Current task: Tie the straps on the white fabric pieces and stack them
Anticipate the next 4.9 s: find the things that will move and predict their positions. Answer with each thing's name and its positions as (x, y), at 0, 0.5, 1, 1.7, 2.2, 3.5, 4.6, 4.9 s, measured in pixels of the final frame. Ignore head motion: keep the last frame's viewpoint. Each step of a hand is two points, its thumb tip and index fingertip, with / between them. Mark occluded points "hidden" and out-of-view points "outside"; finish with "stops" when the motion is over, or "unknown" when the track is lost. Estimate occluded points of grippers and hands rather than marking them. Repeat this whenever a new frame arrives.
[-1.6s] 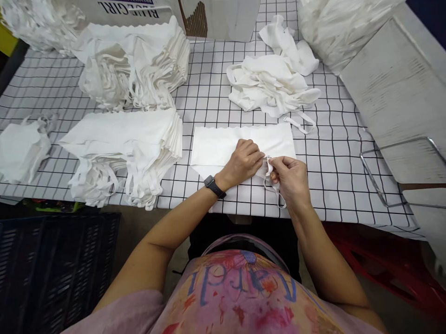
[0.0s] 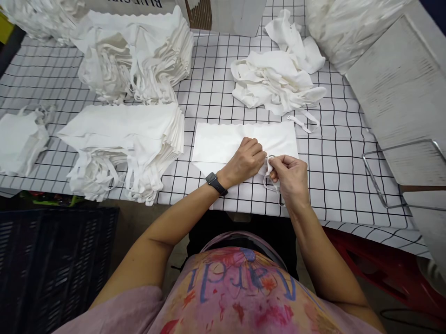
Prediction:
right hand: (269, 159)/(270, 167) (267, 159)/(269, 167) (270, 157)/(272, 165) (270, 157)/(272, 166) (269, 159)/(270, 167) (268, 161)/(276, 168) (271, 161)/(276, 169) (284, 174)/(283, 173)

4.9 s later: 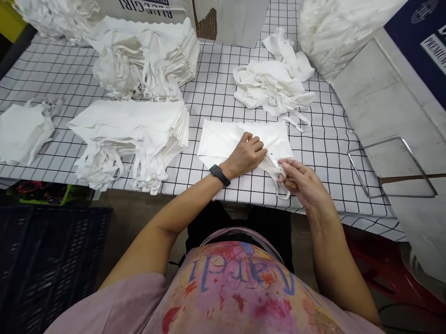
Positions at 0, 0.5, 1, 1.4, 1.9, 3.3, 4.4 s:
white fabric top with straps: (245, 144) (248, 146) (249, 148) (247, 149) (245, 155) (250, 147) (252, 144)
left hand: (266, 150)/(262, 156) (235, 168)/(238, 160) (214, 203)/(212, 197) (218, 214)/(218, 210) (211, 221)/(218, 217) (228, 155)/(230, 156) (230, 154)/(229, 159)
right hand: (280, 164)/(279, 165) (296, 203)/(299, 202) (228, 212)/(225, 205) (218, 215)/(220, 214) (228, 225)/(223, 224) (238, 181)/(236, 182) (232, 155)/(232, 160)

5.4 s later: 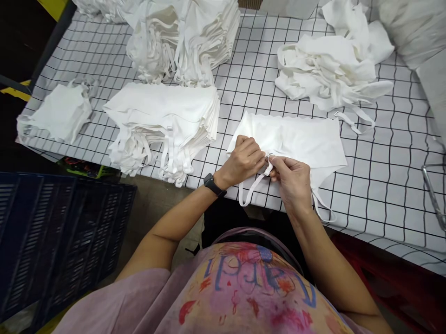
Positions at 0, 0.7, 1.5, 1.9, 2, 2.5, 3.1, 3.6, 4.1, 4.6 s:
white fabric top with straps: (291, 143) (290, 142) (288, 145) (288, 144) (291, 147) (285, 143) (281, 142) (285, 143) (285, 140) (280, 141)
left hand: (264, 153)/(259, 162) (266, 157)/(258, 165) (264, 155)/(258, 166) (260, 153)/(259, 163) (259, 155)/(258, 164) (239, 137)/(247, 132) (258, 152)/(256, 140) (261, 154)/(257, 142) (253, 139)/(253, 129) (241, 119)/(245, 115)
right hand: (269, 156)/(267, 162) (267, 158)/(268, 168) (264, 162)/(272, 174) (260, 162)/(267, 172) (260, 167)/(266, 180) (337, 129)/(341, 126) (310, 155)/(310, 138) (311, 158)/(317, 140) (307, 159)/(315, 142) (330, 119)/(329, 117)

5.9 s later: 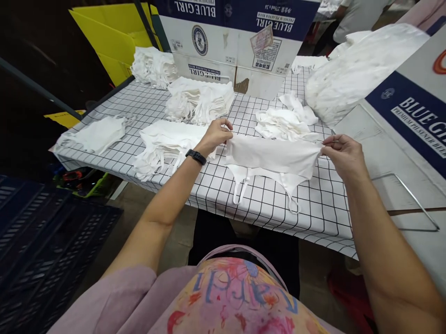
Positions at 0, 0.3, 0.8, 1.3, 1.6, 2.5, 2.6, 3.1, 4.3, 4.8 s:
white fabric top with straps: (272, 157) (276, 145) (262, 182) (264, 191) (265, 190) (247, 235) (216, 223) (140, 172) (186, 136) (173, 135)
left hand: (229, 138)/(231, 130) (231, 124)/(236, 124) (219, 189)/(226, 189) (219, 201)/(223, 201) (217, 198)/(222, 194) (175, 195)/(174, 196) (149, 193)/(149, 194) (55, 141)/(49, 143) (158, 122)/(155, 120) (214, 131)/(216, 132)
right hand: (321, 151)/(324, 142) (332, 138)/(330, 129) (310, 210)/(304, 206) (305, 222)/(305, 214) (303, 219)/(303, 213) unknown

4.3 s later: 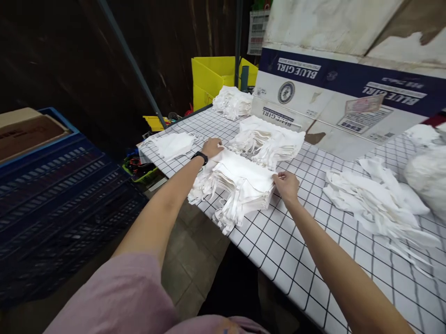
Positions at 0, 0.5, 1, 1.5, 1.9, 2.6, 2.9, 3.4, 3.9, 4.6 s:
white fabric top with straps: hidden (365, 198) (377, 202) outside (437, 240) (426, 297) (445, 315) outside (410, 264) (380, 257)
left hand: (221, 149)/(218, 147) (285, 186)/(287, 186) (380, 206)/(389, 207) outside outside (386, 261)/(381, 258) (408, 281)/(379, 266) (413, 251)/(385, 254) (364, 205)/(354, 217) (332, 211)/(328, 220)
right hand: (271, 174)/(271, 176) (343, 210)/(337, 210) (397, 207)/(393, 206) outside outside outside outside outside outside outside

